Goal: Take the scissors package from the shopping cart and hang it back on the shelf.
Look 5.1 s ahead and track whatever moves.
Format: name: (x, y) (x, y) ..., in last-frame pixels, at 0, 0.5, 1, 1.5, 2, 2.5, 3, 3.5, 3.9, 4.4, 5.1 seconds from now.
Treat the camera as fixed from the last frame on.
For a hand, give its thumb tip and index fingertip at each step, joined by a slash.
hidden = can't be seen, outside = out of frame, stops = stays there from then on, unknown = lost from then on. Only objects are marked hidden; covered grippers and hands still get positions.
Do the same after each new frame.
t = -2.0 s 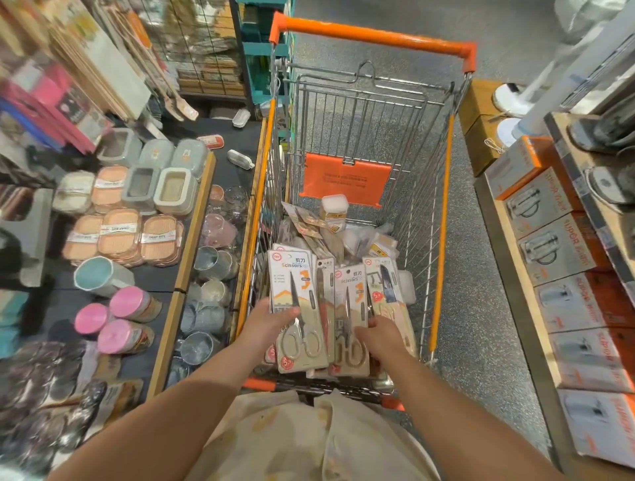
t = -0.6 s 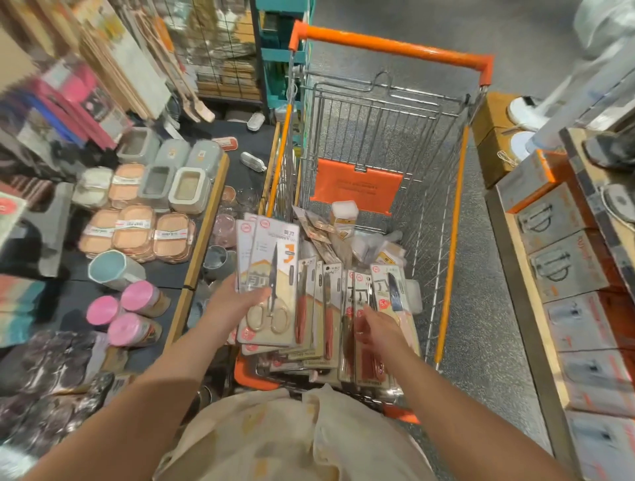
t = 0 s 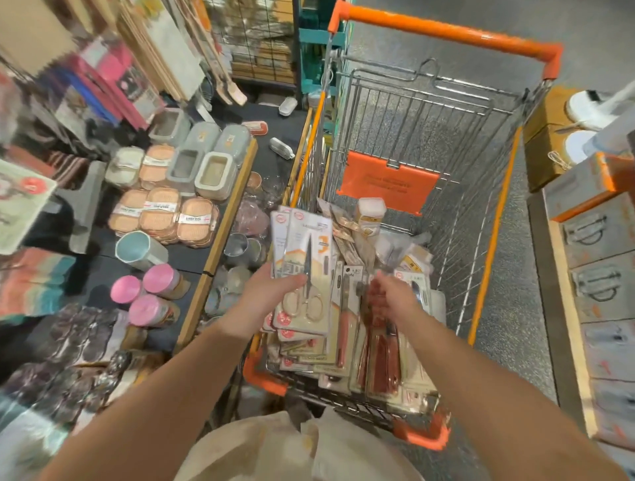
scissors package with cream handles: hidden hidden hidden (385, 238) (365, 160) outside hidden hidden hidden hidden hidden
scissors package with beige handles: (305, 273) (337, 276) (335, 279) (336, 272) (305, 206) outside hidden hidden hidden hidden hidden
scissors package with beige handles: (280, 248) (314, 257) (312, 254) (310, 250) (258, 187) outside hidden hidden hidden hidden hidden
left hand: (309, 276)/(302, 267) (337, 275)/(326, 271) (332, 279)/(325, 274) (337, 275)/(329, 271) (305, 214)/(297, 202) outside unknown
right hand: (373, 271)/(368, 284) (390, 224)/(382, 245) (362, 247)/(365, 264) (386, 250)/(388, 254) (369, 177)/(376, 180) outside/(3, 17) unknown

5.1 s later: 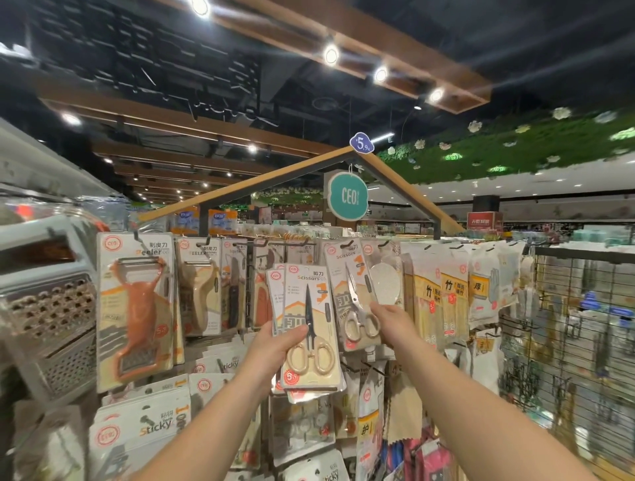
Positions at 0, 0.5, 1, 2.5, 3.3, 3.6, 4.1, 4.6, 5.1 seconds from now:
scissors package with cream handles: (351, 295) (341, 254) hidden hidden hidden hidden hidden hidden hidden
scissors package with beige handles: (310, 325) (328, 321) (372, 282) hidden hidden hidden hidden hidden hidden
scissors package with beige handles: (277, 300) (290, 299) (318, 326) (351, 328) (361, 288) (355, 296) hidden hidden hidden
scissors package with cream handles: hidden hidden hidden (311, 311) (291, 323) (297, 326) (326, 320) (369, 299) (361, 286)
scissors package with white handles: hidden hidden hidden hidden hidden hidden (293, 288) (321, 316) (309, 311)
left hand: (308, 330)/(298, 323) (324, 326)/(319, 319) (305, 313)/(310, 315) (316, 309)/(320, 312) (279, 314)/(281, 311) (286, 320)/(289, 315) (318, 320)/(316, 312) (305, 315)/(314, 312) (295, 308)/(301, 304)
right hand: (371, 301)/(370, 314) (340, 340)/(353, 341) (393, 300)/(392, 301) (365, 339)/(373, 343) (380, 294)/(385, 294) (371, 302)/(373, 311) (320, 356)/(327, 353) (375, 313)/(375, 312) (371, 296)/(372, 301)

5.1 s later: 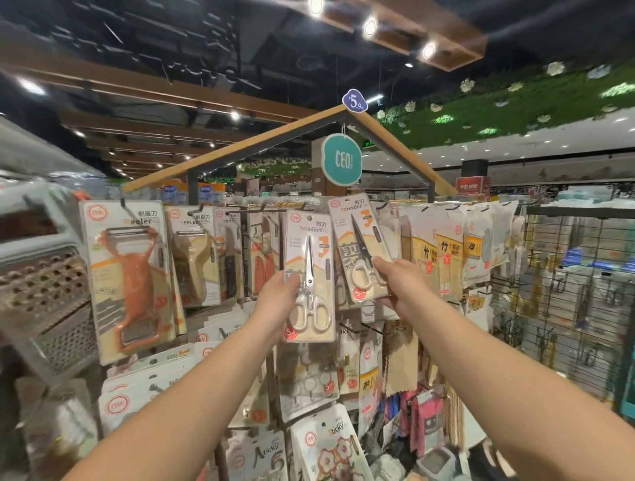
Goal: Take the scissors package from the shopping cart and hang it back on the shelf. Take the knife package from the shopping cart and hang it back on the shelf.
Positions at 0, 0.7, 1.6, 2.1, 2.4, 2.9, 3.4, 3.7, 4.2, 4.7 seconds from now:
scissors package with white handles: (309, 277) (313, 277) (355, 256) (358, 255) (360, 254) (358, 255) (345, 254) (345, 254) hidden hidden
left hand: (296, 273)/(301, 270) (300, 273)/(309, 269) (329, 259)/(323, 256) (314, 269)/(314, 268) (321, 286)/(323, 285) (328, 270)/(329, 269) (398, 302)/(402, 300) (540, 447)/(547, 452) unknown
right hand: (372, 259)/(373, 264) (362, 269)/(367, 280) (367, 283)/(363, 281) (371, 277)/(368, 287) (374, 275)/(372, 284) (376, 274)/(377, 285) (416, 315)/(415, 328) outside unknown

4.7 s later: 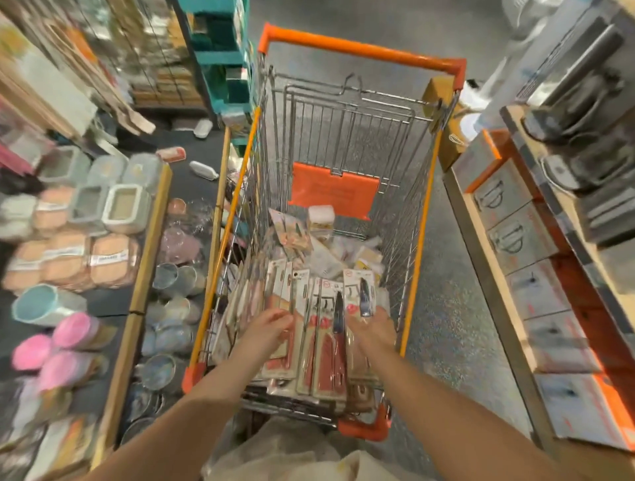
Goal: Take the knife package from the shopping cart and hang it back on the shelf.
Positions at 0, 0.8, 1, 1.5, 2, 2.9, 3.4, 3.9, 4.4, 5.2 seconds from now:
pink knife package: (361, 317) (320, 307) (317, 309) (263, 301) (258, 304) hidden hidden hidden hidden hidden
pink knife package: hidden hidden hidden (355, 314) (356, 323) (286, 325) (276, 332) (277, 319) (270, 294) (257, 313)
red knife package: (330, 337) (330, 337) (330, 337) (330, 337) (330, 337) (330, 337) (325, 343) (319, 322) (292, 324) (283, 331)
pink knife package: hidden hidden hidden hidden hidden (348, 304) (348, 304) (348, 304) (348, 304) (352, 345)
left hand: (292, 318)/(297, 320) (307, 314)/(306, 315) (308, 315)/(307, 315) (321, 309)/(314, 307) (293, 295)/(281, 289) (299, 315)/(281, 312) (283, 323)/(267, 308) (290, 297)/(279, 286) (303, 319)/(296, 304) (304, 325)/(287, 312)
right hand: (345, 315)/(373, 310) (358, 338)/(367, 339) (337, 335)/(372, 330) (317, 326)/(308, 328) (348, 329)/(370, 326) (327, 309)/(317, 321) (310, 342)/(336, 334) (327, 304)/(321, 311) (340, 308)/(331, 313) (351, 332)/(358, 334)

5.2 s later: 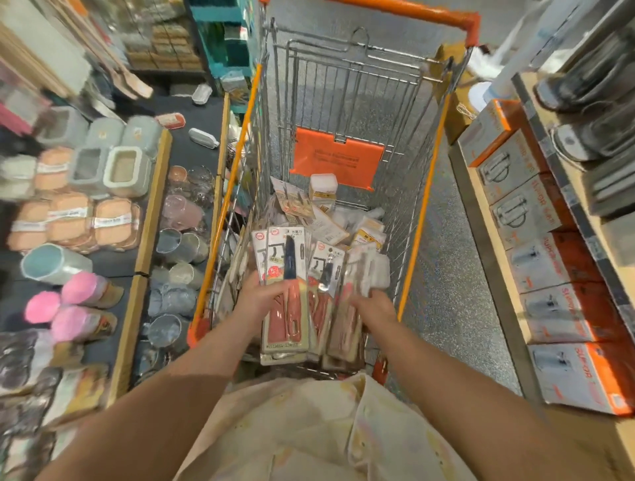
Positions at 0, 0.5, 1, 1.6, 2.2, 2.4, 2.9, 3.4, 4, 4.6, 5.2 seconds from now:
pink knife package: (260, 268) (47, 244) hidden hidden hidden hidden hidden hidden hidden hidden hidden
red knife package: (285, 289) (142, 248) hidden hidden hidden hidden hidden hidden hidden hidden hidden
pink knife package: (352, 303) (207, 221) hidden hidden hidden hidden hidden hidden hidden hidden hidden
left hand: (305, 282)/(289, 271) (150, 240)/(135, 226) unknown
right hand: (351, 292)/(358, 295) (210, 222)/(217, 217) unknown

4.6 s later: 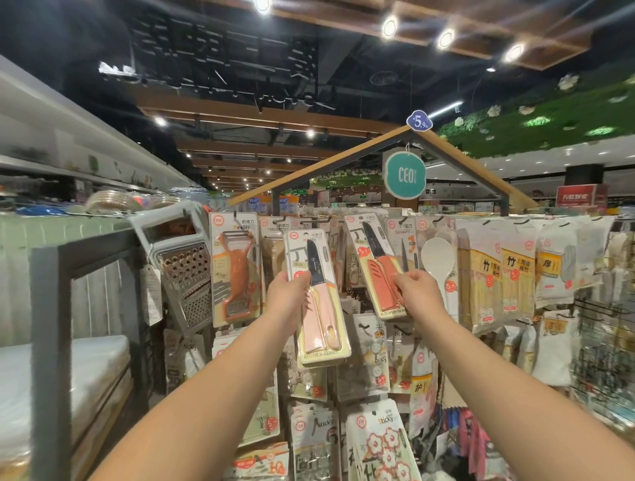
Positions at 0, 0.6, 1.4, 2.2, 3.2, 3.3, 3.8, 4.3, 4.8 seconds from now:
pink knife package: hidden hidden (318, 298) (313, 297) (377, 269) (381, 272) (378, 270) (368, 269) (341, 265)
pink knife package: (316, 295) (319, 292) (359, 276) (371, 264) (335, 263) (335, 263) (335, 263) (335, 263) hidden
red knife package: (377, 266) (359, 271) hidden hidden hidden hidden hidden hidden hidden
left hand: (306, 273)/(306, 271) (311, 274)/(312, 267) (315, 280)/(316, 276) (310, 278)/(310, 272) (336, 279)/(336, 279) (333, 280)/(334, 282) (316, 282)/(320, 284) (313, 283)/(318, 288) (348, 322)/(351, 326)
right hand: (393, 274)/(395, 283) (374, 269)/(379, 287) (365, 290)/(370, 299) (376, 264)/(383, 275) (385, 281)/(386, 285) (391, 278)/(391, 286) (392, 276)/(402, 275) (379, 274)/(379, 285) (392, 316)/(386, 328)

